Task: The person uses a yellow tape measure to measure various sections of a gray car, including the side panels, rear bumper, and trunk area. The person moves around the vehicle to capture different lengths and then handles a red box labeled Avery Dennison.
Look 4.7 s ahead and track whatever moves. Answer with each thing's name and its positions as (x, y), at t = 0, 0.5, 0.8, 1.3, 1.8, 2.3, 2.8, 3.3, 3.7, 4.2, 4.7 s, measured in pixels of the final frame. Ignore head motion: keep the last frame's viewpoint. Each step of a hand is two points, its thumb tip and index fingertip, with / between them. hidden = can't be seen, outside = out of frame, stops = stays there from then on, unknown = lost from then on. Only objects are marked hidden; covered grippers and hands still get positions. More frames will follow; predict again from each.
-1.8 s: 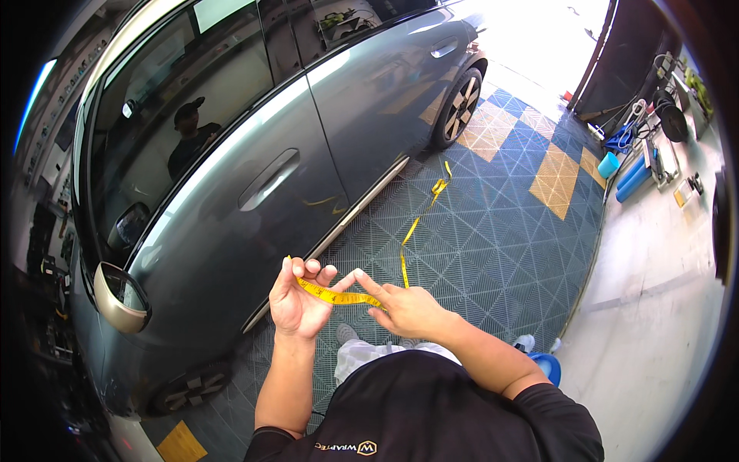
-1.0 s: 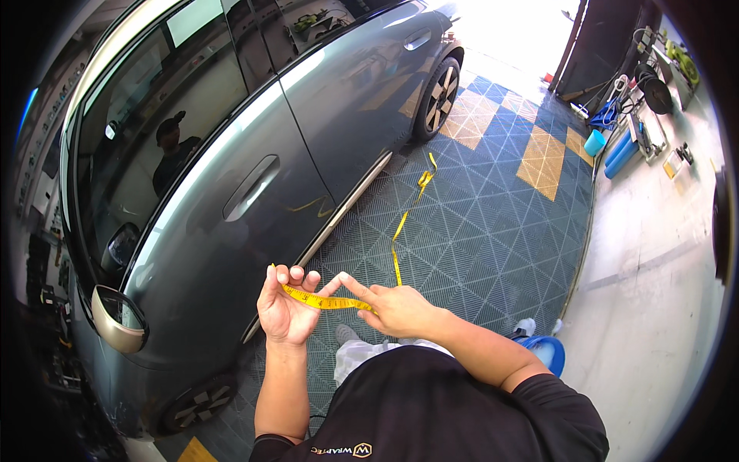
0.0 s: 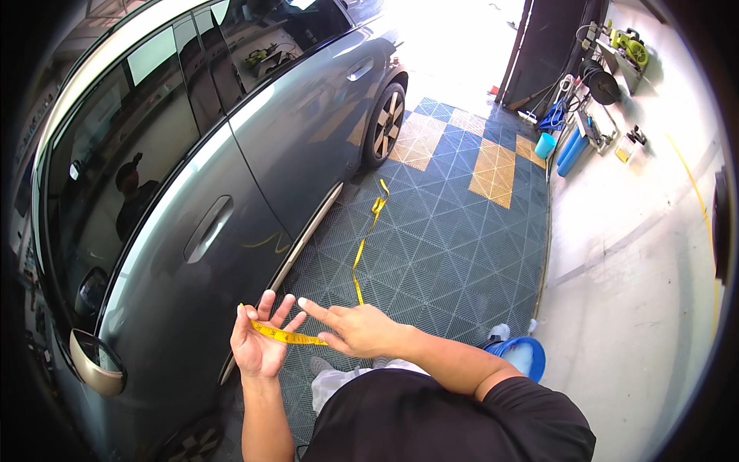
left hand: (239, 307)/(255, 318) (251, 312)/(266, 320) (250, 311)/(267, 320) (275, 312)/(291, 324) (271, 311)/(288, 322) (273, 311)/(289, 319) (272, 309)/(289, 318) (271, 309)/(287, 317) (270, 309)/(288, 317) (270, 309)/(288, 316) (270, 309)/(290, 301)

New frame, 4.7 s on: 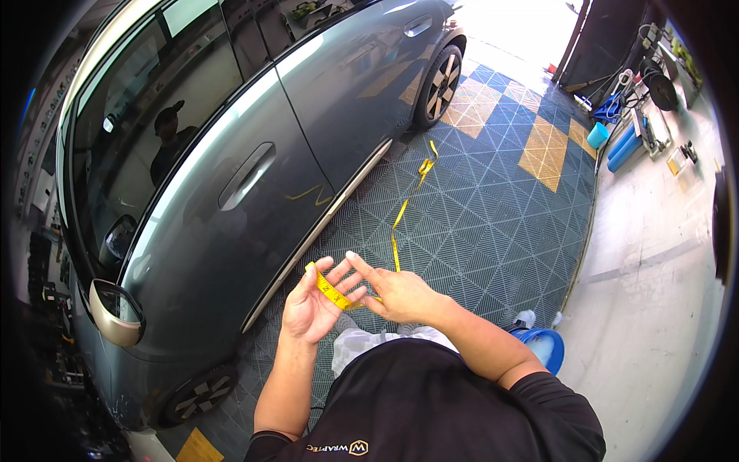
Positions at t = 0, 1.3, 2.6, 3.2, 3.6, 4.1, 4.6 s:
yellow tape measure: (339, 299) (341, 303) (340, 296) (343, 294) (344, 294) (347, 290) (363, 256)
left hand: (306, 266)/(330, 260) (309, 266)/(334, 252) (304, 259)/(324, 245) (303, 257)/(324, 241) (301, 256)/(322, 240) (304, 252)/(327, 237) (323, 216)/(344, 201)
right hand: (366, 301)/(356, 253) (367, 300)/(356, 248) (376, 317)/(363, 277) (377, 316)/(366, 275) (377, 316)/(365, 274) (379, 312)/(369, 270) (392, 283)/(385, 239)

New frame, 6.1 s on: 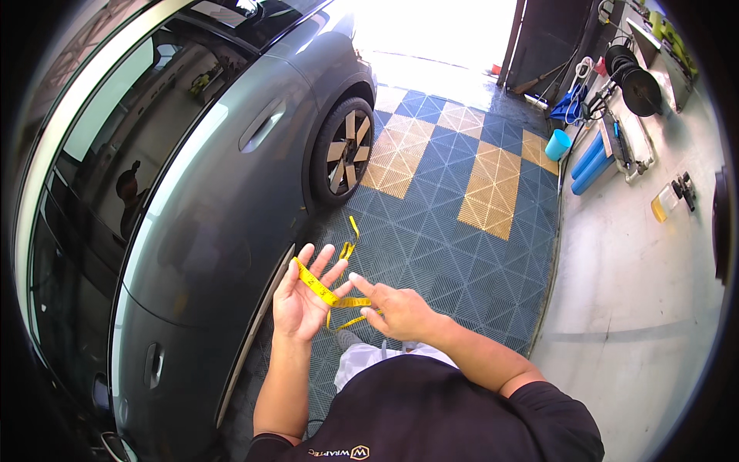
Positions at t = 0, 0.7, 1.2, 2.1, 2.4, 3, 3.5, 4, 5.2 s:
yellow tape measure: (334, 300) (337, 290) (334, 294) (341, 301) (341, 302) (341, 305) (339, 316) (339, 311) (342, 321)
left hand: (290, 262)/(312, 244) (288, 261)/(305, 239) (284, 263)/(303, 241) (286, 270)/(304, 247) (286, 270)/(305, 247) (289, 272)/(309, 249) (298, 280)/(320, 259) (304, 273)/(327, 254) (276, 296)/(293, 279)
right hand: (367, 312)/(357, 273) (373, 309)/(355, 270) (371, 308)/(352, 272) (372, 313)/(355, 277) (373, 314)/(357, 278) (372, 305)/(356, 260) (373, 298)/(346, 263) (374, 295)/(353, 255) (395, 309)/(382, 283)

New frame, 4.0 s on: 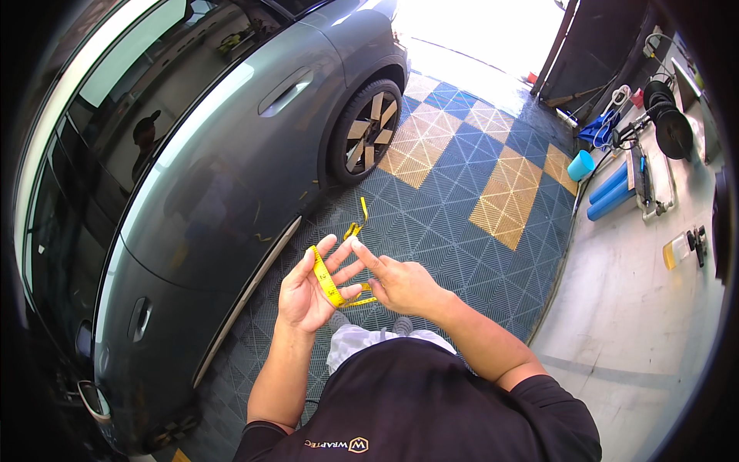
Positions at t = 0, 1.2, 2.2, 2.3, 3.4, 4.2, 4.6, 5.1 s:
yellow tape measure: (335, 297) (336, 306) (236, 393) (243, 399) (299, 338) (386, 329) (441, 229) (477, 136)
left hand: (306, 251)/(333, 235) (273, 270)/(293, 255) (158, 404)/(152, 391) (157, 402)/(151, 388) unknown
right hand: (374, 285)/(360, 241) (393, 302)/(385, 272) (293, 358)/(286, 341) (293, 357)/(287, 340) (324, 367)/(329, 365) (393, 344)/(387, 337) (446, 251)/(438, 254) (486, 162)/(481, 167)

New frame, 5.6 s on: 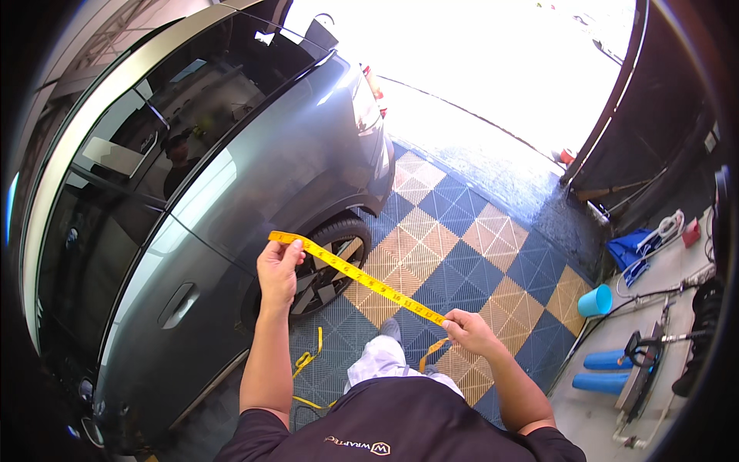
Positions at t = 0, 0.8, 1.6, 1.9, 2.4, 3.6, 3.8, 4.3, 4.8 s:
yellow tape measure: (369, 281) (353, 157) (337, 162) (329, 164) (318, 183) (315, 182) (312, 182) (323, 175) (340, 172)
left hand: (296, 240)/(299, 239) (278, 109)/(270, 104) (270, 109)/(257, 111) (277, 100)/(267, 103) (261, 91)/(244, 94) (264, 92)/(247, 96) (262, 95)/(245, 98) (274, 101)/(262, 102) (272, 108)/(266, 105)
right hand: (444, 323)/(443, 326) (427, 212)/(431, 217) (386, 202)/(387, 208) (371, 219)/(372, 224) (353, 232)/(352, 237) (350, 231)/(349, 237) (350, 234)/(349, 240) (381, 247)/(382, 254) (416, 223)/(418, 228)

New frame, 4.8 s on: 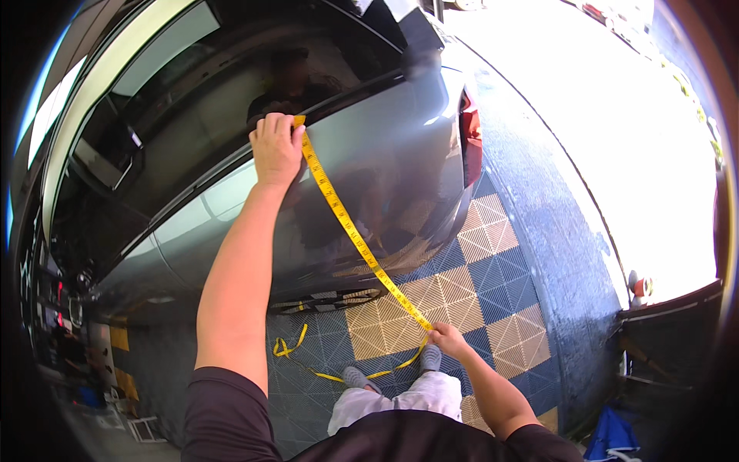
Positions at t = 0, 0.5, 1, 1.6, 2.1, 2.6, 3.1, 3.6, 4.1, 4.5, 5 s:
yellow tape measure: (367, 254) (365, 360) (221, 433) (157, 406) (122, 375) (103, 328) (94, 303) stops
left hand: (304, 129)/(295, 124) (286, 364)/(284, 361) (216, 437)/(216, 435) (155, 412)/(156, 410) (120, 382)/(121, 382) (97, 335)/(97, 335) (91, 304)/(92, 303) stops
right hand: (431, 333)/(431, 335) (434, 345)/(438, 331) (223, 433)/(231, 432) (157, 406)/(162, 406) (122, 371)/(125, 372) (108, 324)/(110, 322) (101, 301)/(103, 300) (100, 301)/(102, 299) (100, 301)/(102, 299) (101, 300)/(103, 299) (109, 299)/(111, 302)

